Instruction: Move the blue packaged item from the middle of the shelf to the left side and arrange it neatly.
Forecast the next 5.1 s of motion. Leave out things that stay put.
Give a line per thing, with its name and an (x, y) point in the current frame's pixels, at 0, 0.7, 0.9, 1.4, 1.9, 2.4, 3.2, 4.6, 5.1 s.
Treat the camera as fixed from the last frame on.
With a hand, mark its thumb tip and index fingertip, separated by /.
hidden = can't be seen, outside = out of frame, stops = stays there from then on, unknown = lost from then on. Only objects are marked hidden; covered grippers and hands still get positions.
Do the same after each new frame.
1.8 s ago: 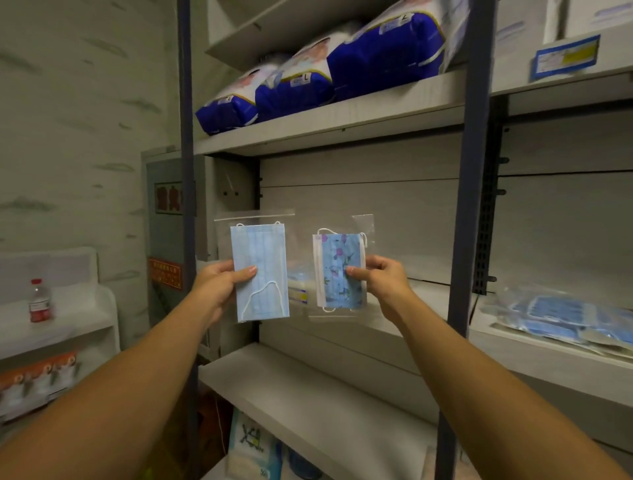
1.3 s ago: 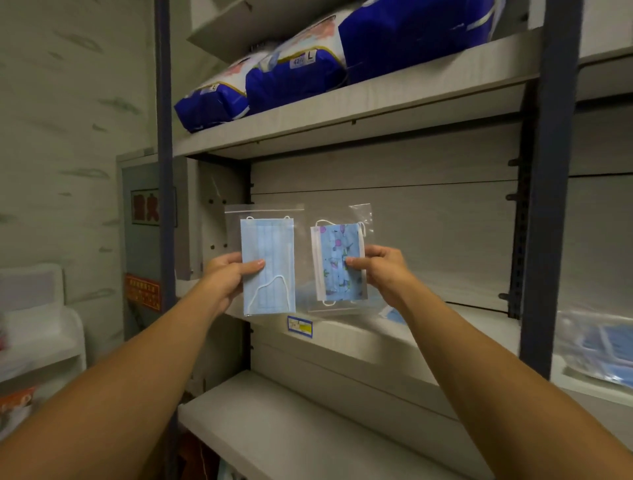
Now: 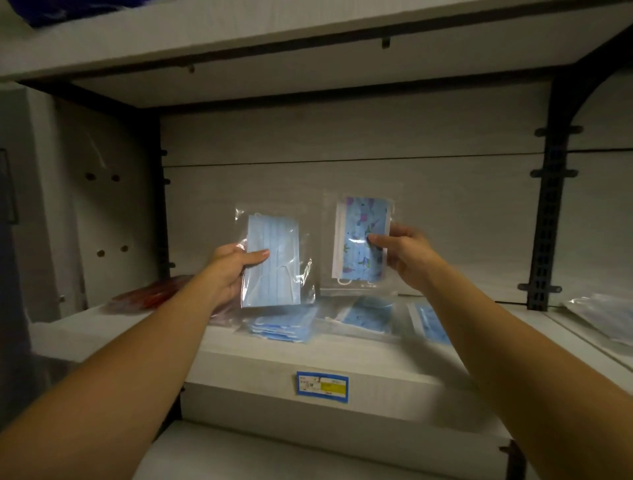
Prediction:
plain blue mask packet: (272, 261) (288, 304) stops
patterned blue mask packet: (361, 240) (364, 255) (387, 247) (448, 270) (446, 301) (446, 319) (455, 326) stops
left hand: (271, 256)/(258, 255) (288, 303)/(268, 268) (291, 284)/(275, 259) (342, 276)/(345, 267) (335, 282)/(340, 272) (340, 283)/(344, 273) (365, 297)/(363, 297) outside outside
right hand: (368, 242)/(367, 233) (370, 260)/(367, 249) (393, 250)/(391, 240) (456, 270)/(451, 265) (448, 297)/(451, 293) (449, 321)/(471, 284) (473, 324)/(477, 309) outside outside

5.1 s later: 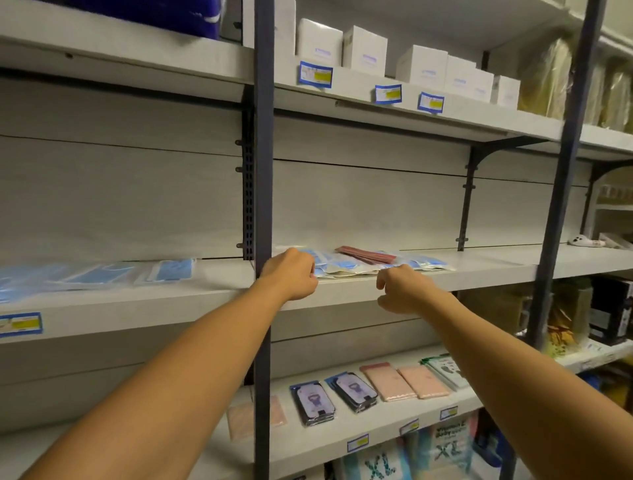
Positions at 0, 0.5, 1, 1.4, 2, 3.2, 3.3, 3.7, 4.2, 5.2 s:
patterned blue mask zip packet: (306, 258) (306, 258) (306, 258) (306, 258) (292, 260) (281, 245) (282, 246) (285, 248) (291, 244) (258, 235)
patterned blue mask packet: hidden hidden hidden hidden hidden (316, 251) (317, 250) (328, 240) (326, 236) (307, 235)
left hand: (308, 273)/(308, 274) (311, 253)/(310, 256) (303, 251)/(297, 251) (305, 254)/(292, 250) (287, 253)/(287, 249) (282, 235)/(273, 227) (284, 235)/(274, 227) (290, 240)/(280, 224) (296, 234)/(291, 220) (258, 222)/(244, 209)
right hand: (382, 297)/(378, 286) (387, 262)/(383, 260) (378, 249)/(374, 246) (351, 243)/(354, 237) (328, 244)/(325, 242) (318, 248)/(326, 226) (320, 248)/(327, 227) (333, 242)/(332, 238) (327, 238)/(326, 229) (309, 234)/(306, 227)

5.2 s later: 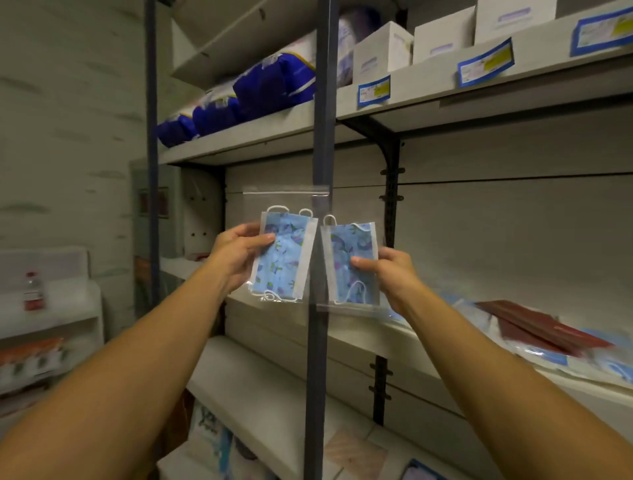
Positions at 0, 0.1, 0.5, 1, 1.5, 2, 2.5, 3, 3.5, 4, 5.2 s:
patterned blue mask zip packet: (283, 254) (261, 261) (206, 263) (177, 265) (203, 253) (238, 242) (262, 240) (284, 247) (291, 256) (292, 258) (303, 271)
patterned blue mask packet: (351, 263) (333, 264) (277, 265) (238, 266) (249, 253) (272, 237) (290, 236) (317, 255) (323, 268) (326, 276) (333, 292)
left hand: (275, 243)/(272, 232) (254, 250)/(252, 238) (199, 253)/(200, 245) (173, 256)/(172, 249) (199, 246)/(199, 240) (235, 235)/(235, 229) (263, 235)/(262, 229) (287, 243)/(287, 238) (294, 250)/(294, 247) (296, 252)/(297, 248) (307, 265)/(309, 261)
right hand: (352, 262)/(354, 256) (334, 261)/(337, 255) (276, 261)/(282, 257) (237, 265)/(242, 259) (247, 250)/(254, 246) (271, 236)/(277, 231) (288, 234)/(291, 228) (309, 251)/(317, 248) (312, 260)/(332, 254) (313, 269)/(334, 258) (347, 272)/(358, 263)

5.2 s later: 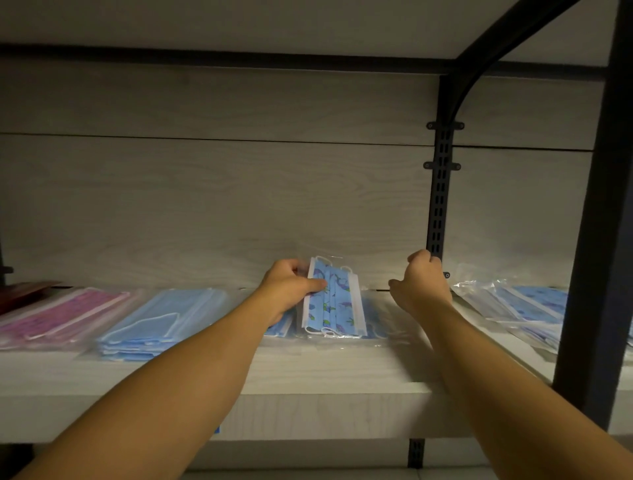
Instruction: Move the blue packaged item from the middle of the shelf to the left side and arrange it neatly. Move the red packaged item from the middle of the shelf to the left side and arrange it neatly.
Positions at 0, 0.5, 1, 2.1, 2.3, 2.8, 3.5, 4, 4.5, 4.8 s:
left hand: (326, 286)/(318, 276) (325, 287)/(296, 261) (322, 293)/(326, 281) (497, 385)/(496, 396) (625, 417)/(608, 418) outside (611, 294)/(600, 296) (617, 285)/(604, 287) (589, 276)/(569, 271) (595, 275)/(577, 272)
right hand: (399, 285)/(413, 266) (388, 291)/(402, 275) (406, 308)/(419, 289) outside outside outside outside outside outside outside

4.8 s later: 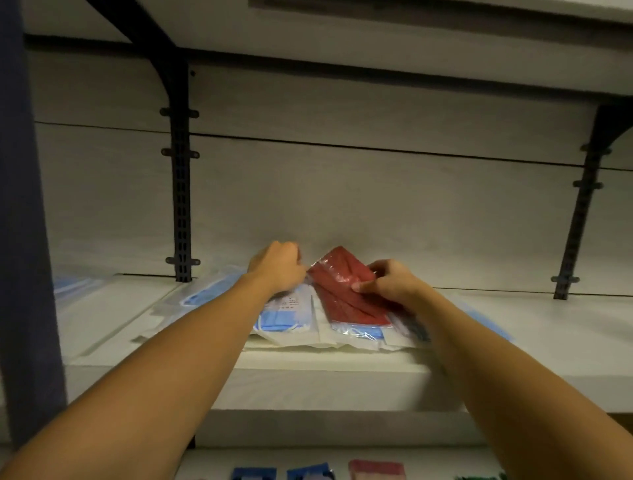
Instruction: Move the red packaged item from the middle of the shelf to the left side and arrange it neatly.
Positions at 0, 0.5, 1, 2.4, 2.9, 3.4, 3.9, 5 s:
red mask packet: (348, 282) (373, 264) (377, 260) (241, 245) (28, 270) outside outside outside
red mask packet: (351, 311) (347, 305) (319, 289) (155, 258) outside outside hidden outside
left hand: (299, 267)/(297, 264) (356, 292)/(314, 291) (330, 294)/(313, 280) (158, 249)/(149, 229) outside outside outside outside
right hand: (349, 290)/(360, 280) (372, 265)/(375, 262) (378, 262)/(381, 258) (252, 267)/(246, 250) (29, 294)/(34, 267) outside outside outside

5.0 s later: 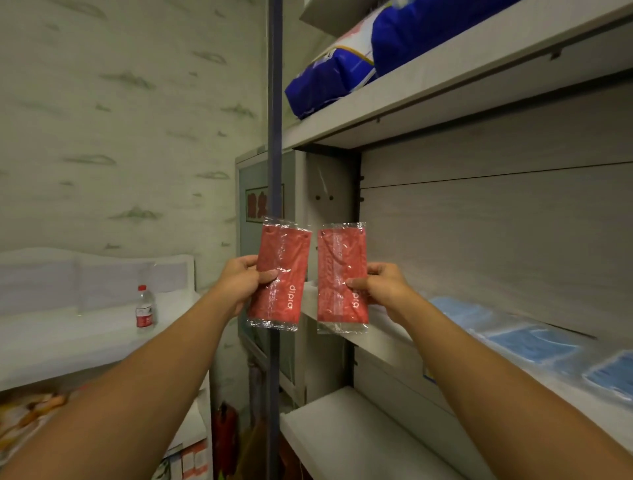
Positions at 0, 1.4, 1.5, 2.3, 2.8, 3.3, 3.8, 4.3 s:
red mask packet: (343, 276) (346, 235) (353, 234) (356, 237) (355, 249) (350, 261) (345, 275) (346, 278)
red mask packet: (279, 275) (296, 248) (303, 246) (331, 269) (331, 280) (328, 283) (328, 283) hidden
left hand: (277, 278)/(276, 264) (303, 252)/(305, 244) (310, 249)/(313, 242) (342, 273)/(344, 265) (344, 274)/(342, 263) (331, 259)/(336, 261) (335, 262)/(339, 264) (341, 260)/(344, 259)
right hand: (346, 284)/(348, 274) (353, 241)/(356, 235) (358, 240)/(364, 235) (363, 245)/(367, 238) (361, 255)/(365, 251) (354, 264)/(368, 260) (349, 274)/(374, 266) (363, 269)/(374, 264)

